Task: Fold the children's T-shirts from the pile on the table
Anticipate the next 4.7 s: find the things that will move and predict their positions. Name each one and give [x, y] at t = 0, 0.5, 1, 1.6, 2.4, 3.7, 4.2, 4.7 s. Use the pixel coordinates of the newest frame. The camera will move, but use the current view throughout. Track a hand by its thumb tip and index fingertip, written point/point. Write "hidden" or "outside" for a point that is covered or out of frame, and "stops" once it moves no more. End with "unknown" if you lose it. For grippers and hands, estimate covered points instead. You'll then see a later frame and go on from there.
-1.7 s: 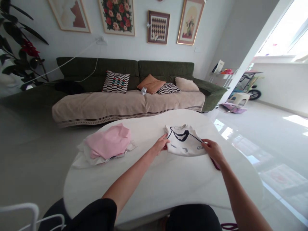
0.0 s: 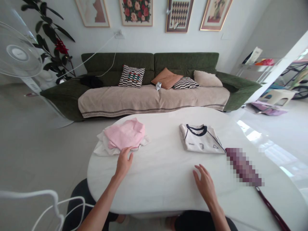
pink printed T-shirt: [125, 133] [124, 133] [139, 151] [159, 174] [160, 176] [175, 175] [164, 172] [164, 152]
left hand: [133, 154]/[135, 148] [123, 145]/[124, 143] [162, 182]/[168, 172] [133, 185]/[145, 173] [144, 206]/[153, 182] [135, 135]/[141, 131] [120, 113]/[123, 114] [115, 174]/[120, 170]
right hand: [195, 171]/[195, 165] [184, 192]/[184, 181] [184, 193]/[183, 181] [157, 227]/[156, 197] [161, 222]/[160, 209] [256, 184]/[243, 171] unknown

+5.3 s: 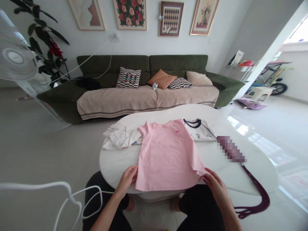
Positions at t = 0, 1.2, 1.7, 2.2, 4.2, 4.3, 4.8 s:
pink printed T-shirt: [168, 155] [154, 156] [174, 158] [181, 162] [167, 156] [166, 156] [165, 151]
left hand: [138, 169]/[141, 169] [167, 153]/[171, 154] [115, 144]/[113, 134] [131, 118]/[130, 120] [155, 148]/[155, 140] stops
right hand: [208, 173]/[205, 168] [165, 172]/[172, 161] unknown

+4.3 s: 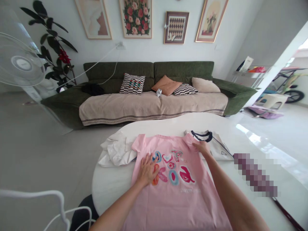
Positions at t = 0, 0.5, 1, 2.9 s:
left hand: [159, 168]/[158, 158] [159, 168]/[158, 157] [159, 168]/[158, 156] [137, 140]/[136, 139]
right hand: [194, 142]/[196, 145] [177, 148]/[175, 141] [156, 141]/[157, 136] [151, 223]/[151, 226]

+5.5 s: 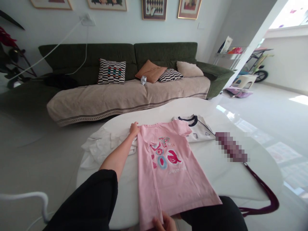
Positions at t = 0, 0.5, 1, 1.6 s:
pink printed T-shirt: [168, 164] [168, 168] stops
left hand: [140, 126]/[139, 123] [138, 202]/[138, 187] [138, 200]/[142, 184] [139, 201]/[143, 186]

